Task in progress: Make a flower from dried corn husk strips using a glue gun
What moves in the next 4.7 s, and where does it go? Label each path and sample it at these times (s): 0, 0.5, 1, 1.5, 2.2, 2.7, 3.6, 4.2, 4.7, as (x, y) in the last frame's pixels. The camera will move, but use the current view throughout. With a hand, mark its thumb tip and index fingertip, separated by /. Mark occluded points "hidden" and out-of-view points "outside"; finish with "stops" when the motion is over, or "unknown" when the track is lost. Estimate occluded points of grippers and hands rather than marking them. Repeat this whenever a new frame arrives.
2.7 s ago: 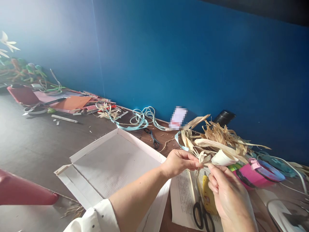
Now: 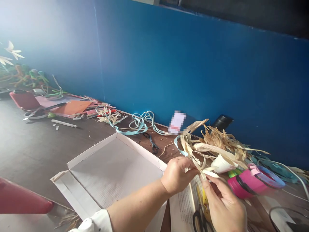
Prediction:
corn husk flower: (204, 171) (206, 174) (207, 173) (206, 171) (209, 171) (216, 175) (203, 181) (205, 180) (205, 179)
left hand: (199, 171)/(198, 172) (203, 172)/(198, 173) (203, 174)/(199, 174) (203, 176)/(202, 174) (203, 177)/(202, 168) (199, 166)/(197, 162) (206, 174)/(201, 175) (210, 183)/(204, 177) (204, 176)/(198, 175)
right hand: (203, 179)/(203, 176) (208, 183)/(206, 178) (207, 182)/(207, 179) (205, 178)/(206, 178) (207, 177)/(207, 176) (212, 183)/(212, 181) (209, 188)/(204, 182) (206, 188)/(202, 180) (207, 186)/(203, 179)

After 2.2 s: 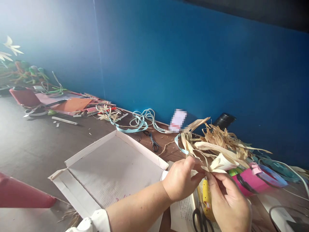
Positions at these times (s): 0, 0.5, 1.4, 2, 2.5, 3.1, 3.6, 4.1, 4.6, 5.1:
corn husk flower: (210, 169) (217, 174) (204, 180) (206, 179) (205, 178) (204, 172) (231, 171) (203, 165) (202, 161) (201, 162)
left hand: (204, 175)/(203, 167) (200, 165)/(198, 160) (208, 172)/(202, 173) (211, 182)/(205, 176) (205, 174)/(199, 174) (204, 166)/(196, 167) (204, 182)/(201, 183) (201, 156)/(195, 160) (198, 156)/(189, 160) (197, 152)/(191, 157)
right hand: (208, 175)/(208, 175) (213, 182)/(213, 180) (209, 187)/(205, 180) (206, 186)/(203, 178) (208, 184)/(204, 178) (207, 179)/(203, 174) (230, 176)/(231, 180) (205, 171)/(204, 167) (203, 167)/(203, 163) (203, 169)/(201, 166)

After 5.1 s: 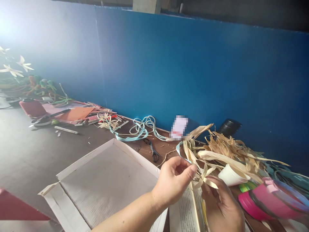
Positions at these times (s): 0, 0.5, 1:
corn husk flower: (203, 178) (197, 179) (201, 182)
left hand: (197, 166)/(191, 171) (197, 171)/(190, 173) (193, 170)/(188, 174)
right hand: (206, 185)/(204, 181) (199, 186)/(196, 178) (202, 188)/(200, 185)

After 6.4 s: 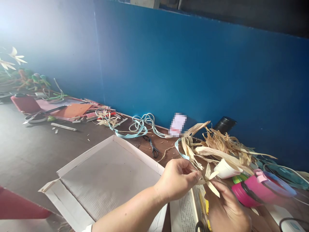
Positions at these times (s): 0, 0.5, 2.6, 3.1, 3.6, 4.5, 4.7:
corn husk flower: (208, 180) (205, 179) (215, 178) (215, 182) (218, 188) (221, 187) (217, 183)
left hand: (201, 175)/(195, 178) (205, 178)/(200, 176) (210, 183)/(206, 180) (211, 184)/(209, 184) (218, 189)/(212, 187) (213, 188)/(204, 183) (218, 191)/(203, 180)
right hand: (210, 186)/(209, 182) (202, 186)/(203, 183) unknown

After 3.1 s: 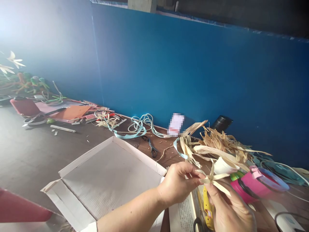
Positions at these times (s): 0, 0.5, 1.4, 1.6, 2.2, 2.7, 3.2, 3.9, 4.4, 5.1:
corn husk flower: (211, 179) (213, 184) (216, 184) (213, 179) (203, 166) (204, 166) (206, 177) (205, 180) (207, 185) (207, 187)
left hand: (207, 180)/(205, 181) (213, 185)/(208, 184) (209, 185)/(200, 180) (214, 187)/(200, 177) (207, 177)/(199, 173) (208, 180)/(202, 174) (212, 186)/(210, 184) (213, 185)/(209, 184) (211, 188)/(213, 189) (205, 187)/(213, 191)
right hand: (208, 183)/(207, 182) (211, 187)/(215, 189) (212, 187)/(210, 186) (211, 184)/(209, 184) (204, 183)/(202, 178) (199, 183)/(198, 181) (203, 186)/(201, 185) (204, 189)/(203, 181) unknown

